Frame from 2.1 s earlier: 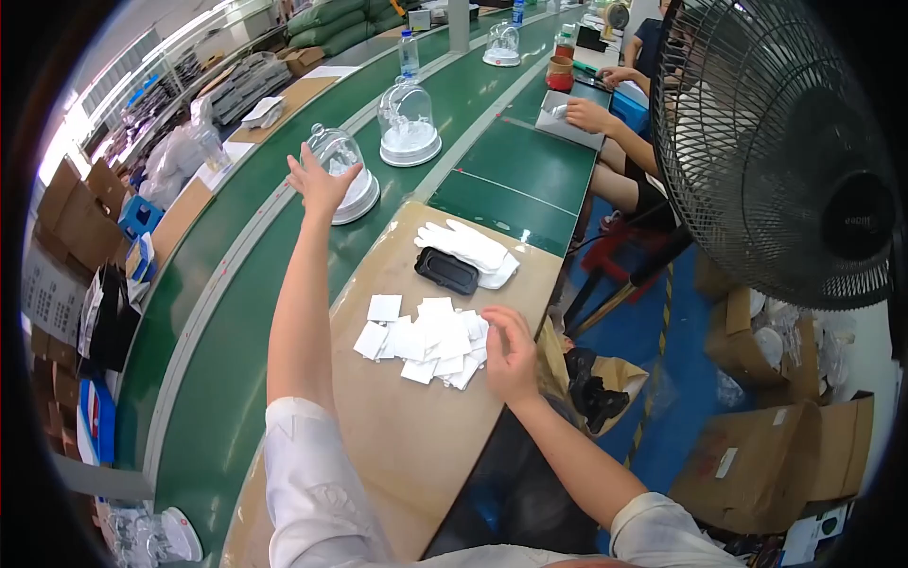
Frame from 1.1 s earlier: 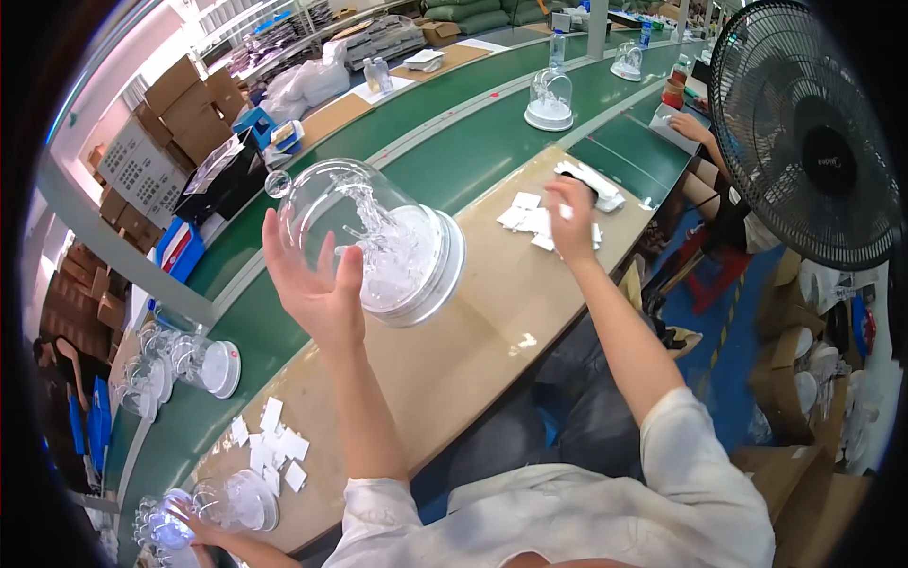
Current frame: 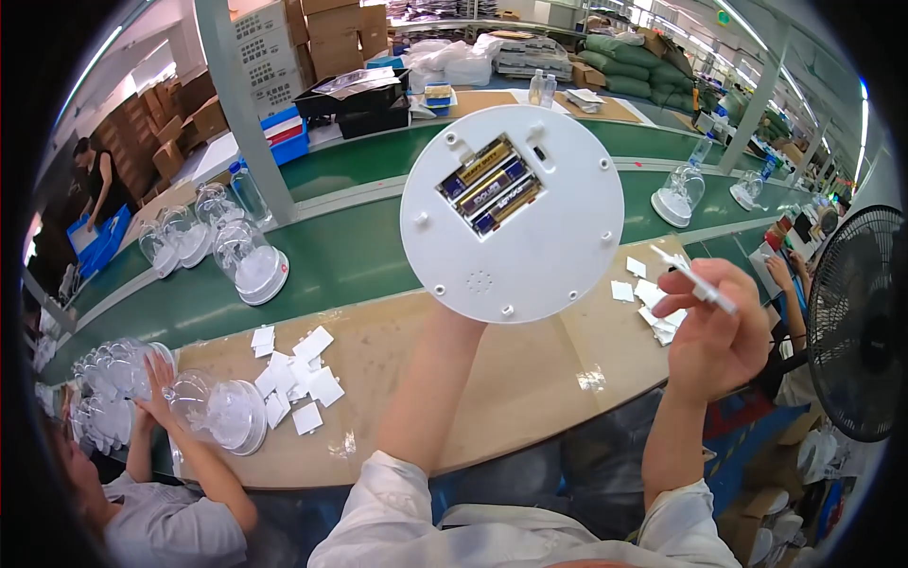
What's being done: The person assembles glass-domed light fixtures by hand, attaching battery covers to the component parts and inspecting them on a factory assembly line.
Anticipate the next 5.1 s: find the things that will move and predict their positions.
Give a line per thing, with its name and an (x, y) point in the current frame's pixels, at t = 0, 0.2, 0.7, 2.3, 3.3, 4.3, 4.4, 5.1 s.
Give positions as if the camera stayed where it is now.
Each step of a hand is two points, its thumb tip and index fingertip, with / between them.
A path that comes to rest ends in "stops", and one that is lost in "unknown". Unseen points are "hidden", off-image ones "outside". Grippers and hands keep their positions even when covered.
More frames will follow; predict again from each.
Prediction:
glass-domed light with white base: (511, 213) (518, 216) (528, 227) (536, 225) (533, 225) (515, 228) (518, 227) (305, 272)
white square battery cover: (694, 280) (608, 225) (607, 232) (554, 218) (552, 218) (558, 249) (567, 261) hidden
left hand: (466, 204)/(494, 151) (412, 205)/(488, 153) (412, 206)/(486, 170) (442, 166)/(512, 166) (432, 166)/(509, 167) (413, 172)/(475, 171) (408, 171)/(462, 175) (291, 267)/(246, 273)
right hand: (730, 321)/(724, 280) (609, 284)/(632, 255) (629, 251)/(645, 237) (593, 189)/(586, 168) (590, 195)/(581, 178) (585, 226)/(591, 145) (583, 242)/(570, 168) (585, 370)/(577, 364)

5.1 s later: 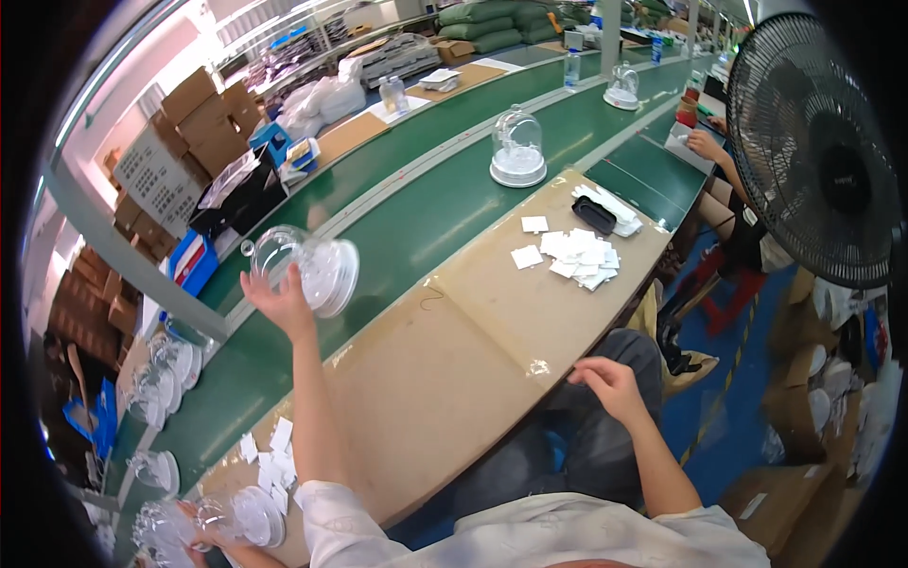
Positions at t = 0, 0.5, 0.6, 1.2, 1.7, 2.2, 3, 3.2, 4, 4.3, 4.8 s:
glass-domed light with white base: (305, 271) (282, 325) (280, 317) (268, 315) stops
glass-domed light with white base: (518, 148) (518, 148) (518, 148) (518, 148) (518, 148) (518, 148) (451, 129) (416, 137) (294, 201) (278, 218) (276, 230)
white square battery cover: (526, 256) (526, 256) (526, 256) (488, 209) (493, 251) (505, 296) (516, 297) (509, 294) (483, 232) (350, 212) (285, 257)
left hand: (291, 266)/(246, 272) (281, 315)/(239, 328) (281, 310)/(238, 327) (488, 222)/(489, 213) (491, 257)/(487, 253) (480, 278)/(485, 279) (465, 117)/(418, 96) (406, 126)/(371, 123) (286, 222)/(313, 180) (270, 244)/(293, 191) (272, 246)/(306, 188)
right hand: (585, 370)/(578, 364) (578, 359)/(575, 356) (574, 354)/(571, 352) (553, 359)/(550, 355) (577, 327)/(574, 310) (509, 301)/(511, 296) (519, 294)/(525, 300) (518, 292)/(521, 299) (495, 236)/(498, 206) (357, 219)/(362, 178) (300, 253)/(313, 241)

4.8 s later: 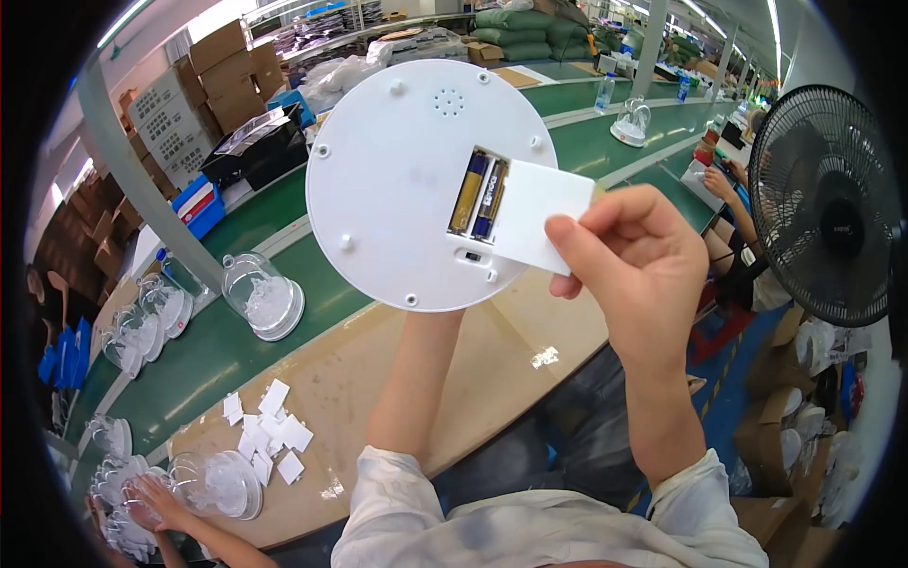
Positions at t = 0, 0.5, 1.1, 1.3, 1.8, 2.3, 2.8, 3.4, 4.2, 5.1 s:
glass-domed light with white base: (431, 185) (434, 194) (447, 204) (442, 208) (474, 203) (452, 189) (345, 238) (314, 267) stops
white square battery cover: (542, 216) (515, 212) (545, 218) (543, 219) (559, 229) hidden hidden hidden hidden hidden
left hand: (392, 200)/(447, 160) (361, 226)/(423, 170) (329, 256)/(398, 181) (325, 262)/(402, 178) (353, 233)/(413, 171) (382, 195)/(358, 160) (355, 226)/(301, 214) (414, 203)/(398, 183) (418, 222)/(400, 207) (486, 292)/(469, 270)
right hand: (563, 221)/(588, 217) (536, 214)/(560, 213) (567, 208)/(571, 204) (567, 209)/(568, 196) (578, 229)/(588, 208) (537, 311)/(533, 296) (539, 339)/(532, 336) (545, 336)/(538, 333) (546, 341)/(539, 338) (593, 293)/(595, 281)

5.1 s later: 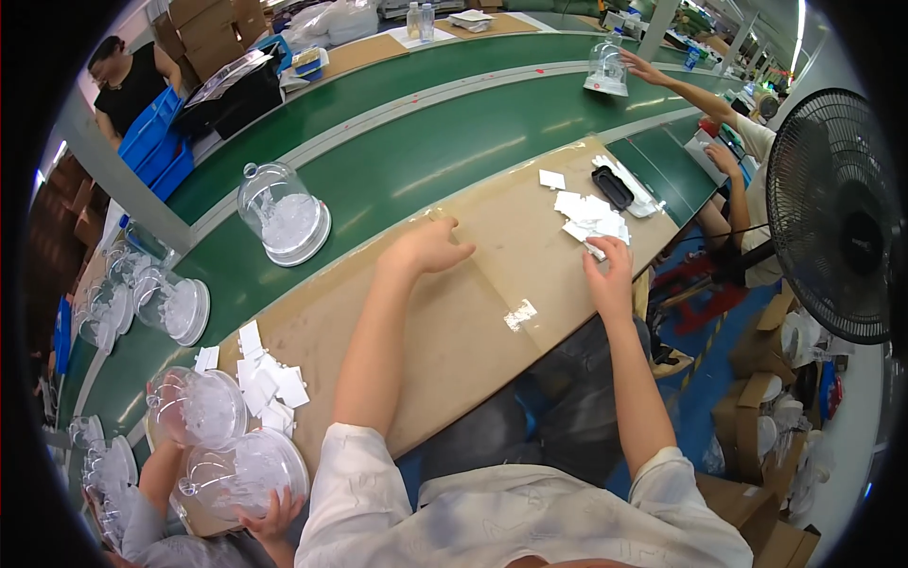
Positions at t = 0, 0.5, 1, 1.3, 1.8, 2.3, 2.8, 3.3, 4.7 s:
white square battery cover: (596, 250) (592, 240) (553, 266) (551, 270) (542, 274) (542, 275) (541, 274) (538, 276) (550, 254)
left hand: (468, 248)/(450, 221) (473, 248)/(455, 224) (479, 254)/(463, 240) (478, 259)/(462, 248) (470, 259)/(454, 236) (469, 253)/(450, 236) (471, 253)/(451, 234) (467, 256)/(448, 227) (466, 251)/(448, 225)
right hand: (587, 256)/(590, 243) (584, 233)/(587, 230) (568, 260)/(565, 252) (566, 263)/(563, 256) (560, 267)/(557, 262) (558, 268)/(556, 263) (557, 268)/(556, 262) (551, 270)/(552, 257) (556, 269)/(560, 248)

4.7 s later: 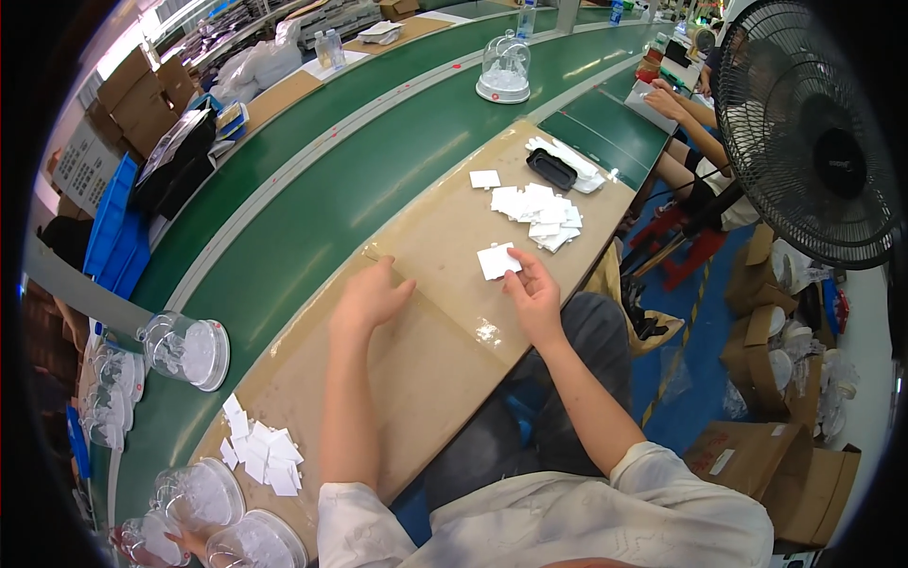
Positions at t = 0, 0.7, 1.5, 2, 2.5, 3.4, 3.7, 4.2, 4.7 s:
white square battery cover: (498, 261) (484, 270) stops
right hand: (507, 275)/(508, 251) (495, 282)/(490, 269) (494, 287)/(488, 274) stops

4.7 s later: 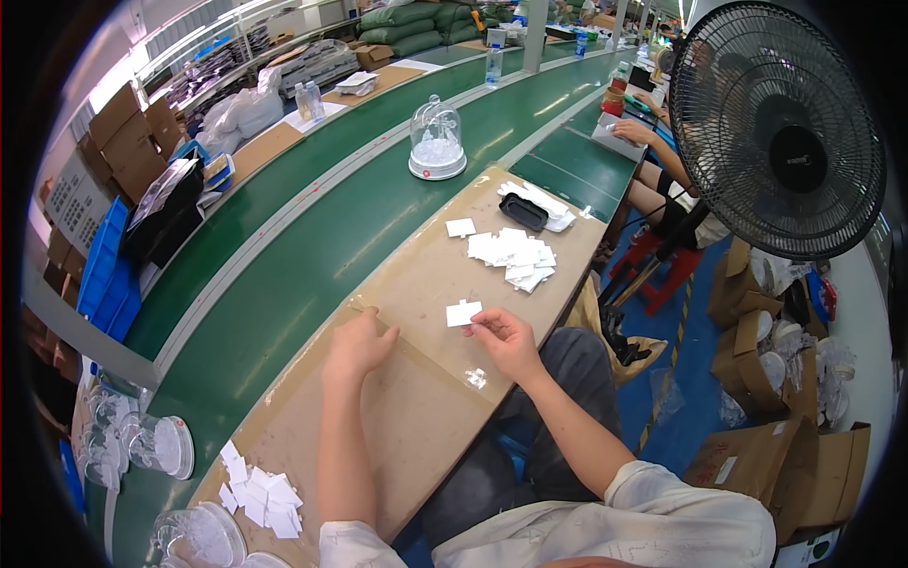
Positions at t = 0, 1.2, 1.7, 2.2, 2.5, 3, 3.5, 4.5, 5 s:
left hand: (393, 331)/(370, 312) (402, 328)/(385, 314) (420, 333)/(393, 320) (445, 310)/(442, 301) (459, 330)/(453, 324) (461, 332)/(458, 324) stops
right hand: (476, 328)/(472, 321) (486, 315)/(482, 309) (475, 320)/(468, 315) (476, 316)/(465, 310) (496, 301)/(484, 297) (502, 302)/(490, 298) stops

